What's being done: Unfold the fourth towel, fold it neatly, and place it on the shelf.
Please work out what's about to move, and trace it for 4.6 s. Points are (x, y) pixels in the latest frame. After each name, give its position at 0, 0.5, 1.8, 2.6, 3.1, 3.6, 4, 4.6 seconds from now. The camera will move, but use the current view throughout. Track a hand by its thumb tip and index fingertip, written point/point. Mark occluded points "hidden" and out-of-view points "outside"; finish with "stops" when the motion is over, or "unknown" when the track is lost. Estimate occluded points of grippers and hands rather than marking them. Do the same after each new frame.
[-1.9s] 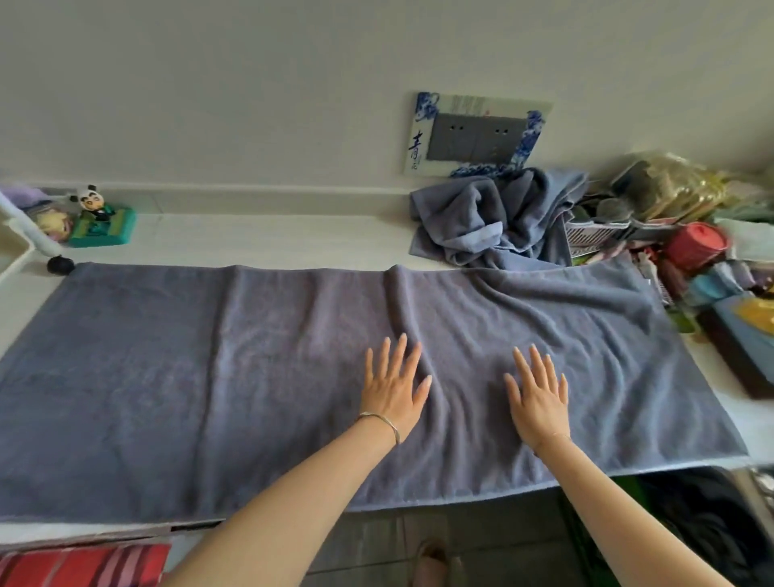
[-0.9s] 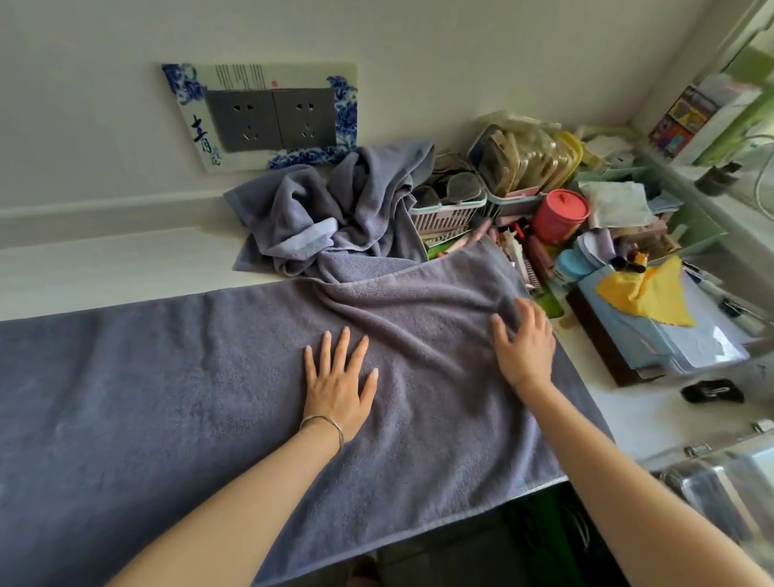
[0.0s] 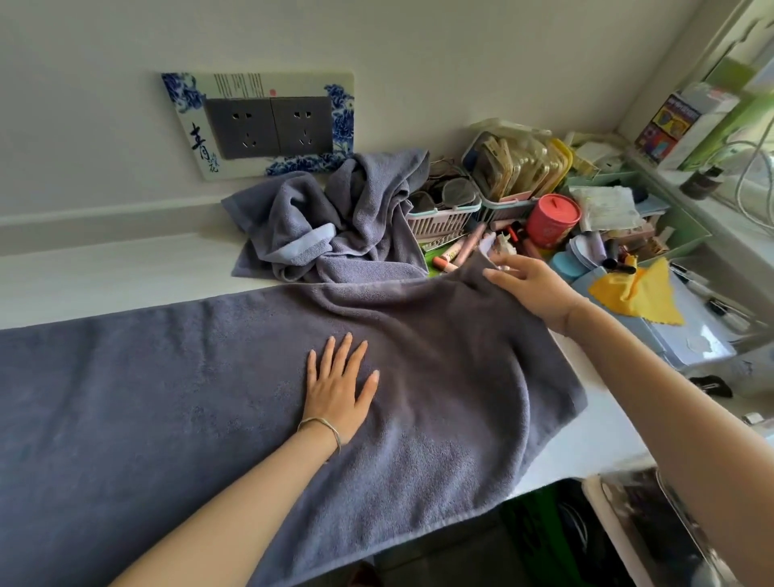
gray-purple bath towel: (242, 430) (197, 446) (192, 428) (194, 429) (179, 388) (155, 416) (193, 410) (192, 410)
left hand: (380, 373)/(363, 341) (141, 427)/(146, 401) (67, 449)/(145, 457) (159, 452)/(178, 444) outside outside outside outside
right hand: (484, 272)/(479, 268) (209, 353)/(193, 343) (141, 492)/(138, 499) (199, 289)/(213, 288) outside outside outside outside

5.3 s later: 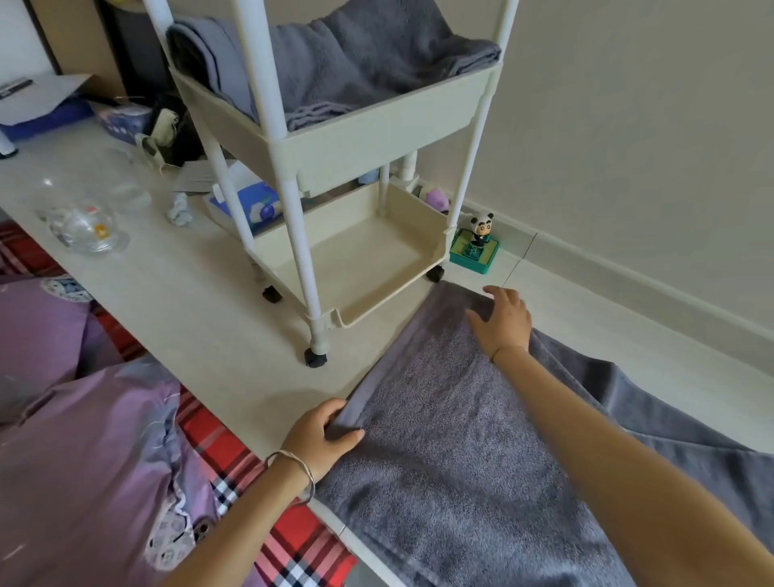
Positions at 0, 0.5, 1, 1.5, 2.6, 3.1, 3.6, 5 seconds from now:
gray-purple bath towel: (514, 460) (566, 501) (581, 526) (576, 518) (561, 514) (556, 492) (558, 489) (559, 507)
left hand: (367, 429)/(356, 410) (348, 435)/(338, 413) (324, 434)/(317, 450) (316, 452)/(310, 463) (640, 433)/(625, 392) (588, 410)/(553, 364) (591, 415)/(561, 371) outside/(645, 509)
right hand: (469, 309)/(485, 289) (392, 528)/(402, 509) (435, 532)/(433, 538) (407, 578)/(400, 577) (712, 461)/(705, 438) outside outside outside

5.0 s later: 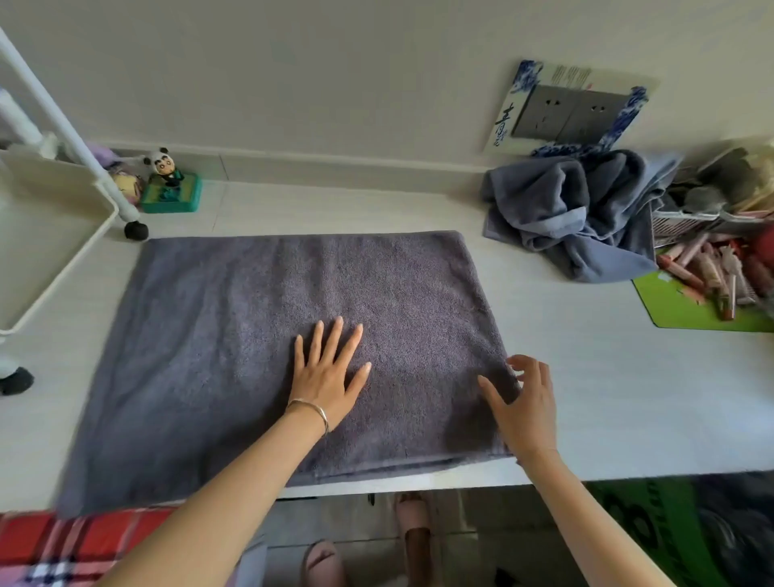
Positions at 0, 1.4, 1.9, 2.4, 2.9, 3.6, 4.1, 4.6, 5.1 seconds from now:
gray-purple bath towel: (302, 357) (305, 360) (305, 360) (373, 350) (353, 354) (292, 367) (321, 379) (376, 389) (378, 386)
left hand: (370, 362)/(357, 322) (352, 374)/(341, 330) (358, 374)/(341, 330) (419, 363)/(404, 323) (284, 348)/(268, 317) (216, 350)/(205, 346) (293, 340)/(261, 312) (349, 327)/(337, 294) (253, 346)/(242, 330)
right hand: (480, 379)/(503, 365) (407, 380)/(409, 344) (487, 343)/(505, 332) (545, 337)/(542, 346) (473, 266)/(460, 242) (280, 303)/(285, 279) (353, 358)/(371, 310) (429, 361)/(431, 349) (443, 286)/(457, 299)

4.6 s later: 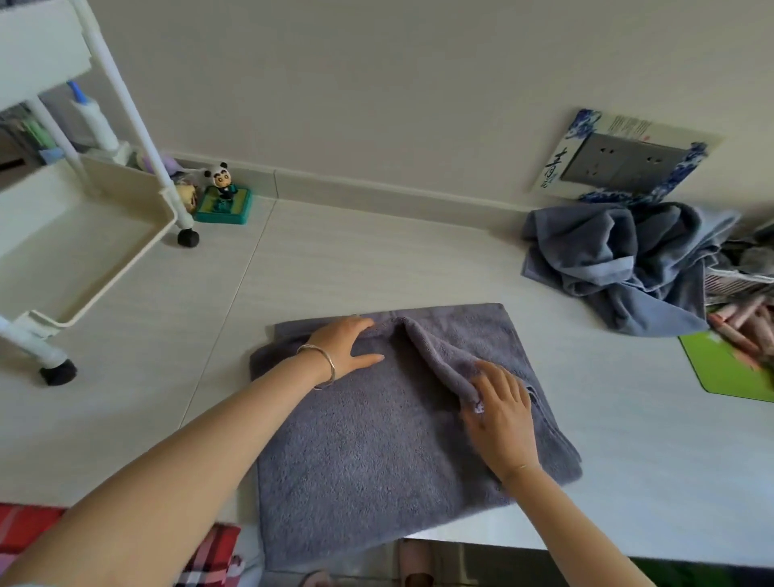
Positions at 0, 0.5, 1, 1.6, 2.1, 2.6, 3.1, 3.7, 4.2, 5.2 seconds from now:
gray-purple bath towel: (405, 424) (406, 420) (424, 398) (414, 403) (422, 389) (422, 389) (419, 392) (420, 388) (427, 396) (353, 391)
left hand: (383, 355)/(373, 319) (286, 363)/(277, 345) (296, 313)/(294, 309) (315, 336)/(283, 326) (373, 350)/(362, 321) (375, 378)/(352, 340) (384, 432)/(362, 400) (351, 387)/(309, 358) (295, 360)/(297, 348) (313, 358)/(305, 323)
right hand: (462, 400)/(465, 387) (481, 323)/(493, 337) (518, 303)/(514, 309) (499, 329)/(513, 325) (454, 352)/(456, 328) (494, 389)/(506, 357) (449, 427)/(457, 389) (526, 385)/(551, 384) (504, 336)/(492, 307) (354, 349)/(356, 323)

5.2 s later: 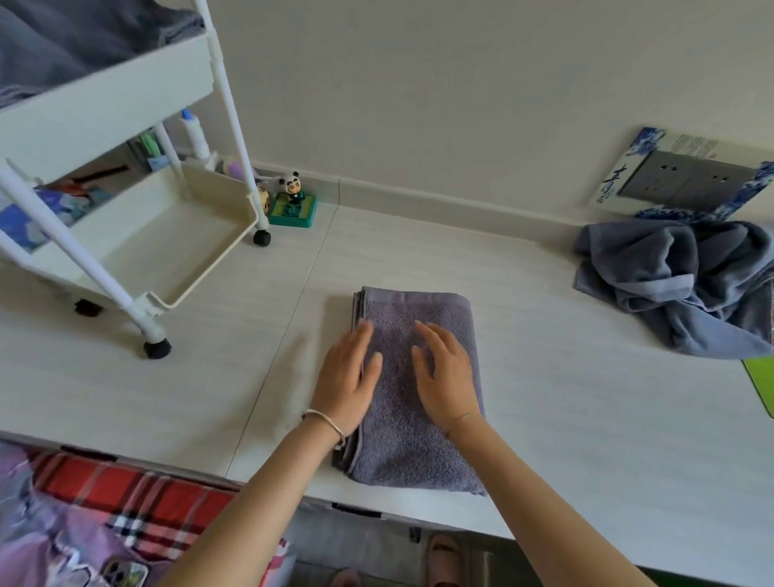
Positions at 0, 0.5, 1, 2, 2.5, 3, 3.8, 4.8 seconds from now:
gray-purple bath towel: (411, 385) (414, 383) (415, 386) (423, 394) (423, 395) (423, 395) (418, 201) outside
left hand: (380, 350)/(370, 319) (390, 364)/(389, 334) (433, 359)/(447, 343) (365, 325)/(345, 307) (410, 361)/(376, 313) (378, 373)/(328, 358) (317, 154)/(295, 169) outside
right hand: (416, 344)/(416, 321) (420, 365)/(427, 349) (435, 395)/(444, 404) (506, 366)/(520, 356) (466, 383)/(481, 350) (494, 409)/(541, 396) (527, 179)/(524, 185) outside

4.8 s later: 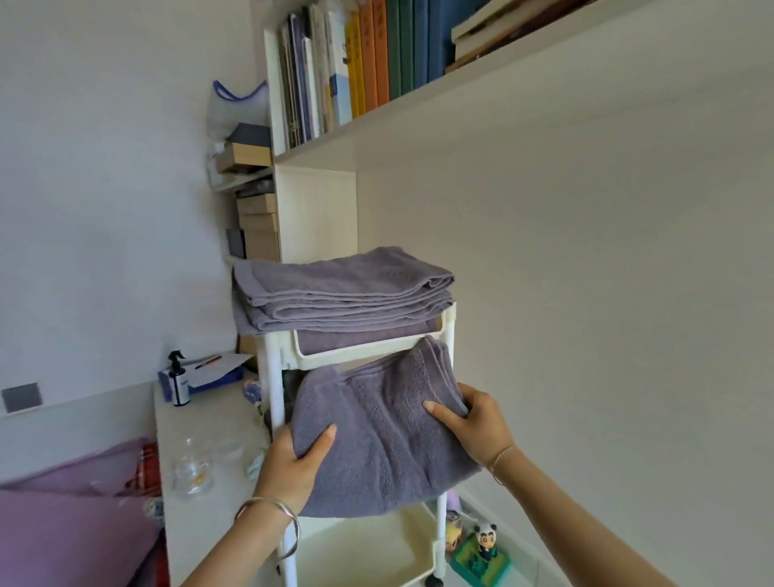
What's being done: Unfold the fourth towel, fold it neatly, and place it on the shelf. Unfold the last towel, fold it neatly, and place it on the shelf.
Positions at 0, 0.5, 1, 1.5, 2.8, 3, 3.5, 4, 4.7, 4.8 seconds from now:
gray-purple bath towel: (381, 433) (373, 412) (363, 406) (359, 404) (345, 409) (345, 409) (345, 409) hidden hidden hidden
left hand: (337, 425)/(329, 415) (338, 386)/(324, 380) (321, 377)/(291, 365) (317, 414)/(312, 370) (358, 487)/(339, 442) (361, 462)/(340, 451) (539, 529)/(517, 461) unknown
right hand: (422, 404)/(434, 409) (406, 370)/(423, 374) (391, 356)/(406, 354) (388, 364)/(398, 347) (386, 456)/(388, 419) (389, 447)/(389, 418) (610, 537)/(625, 487) unknown

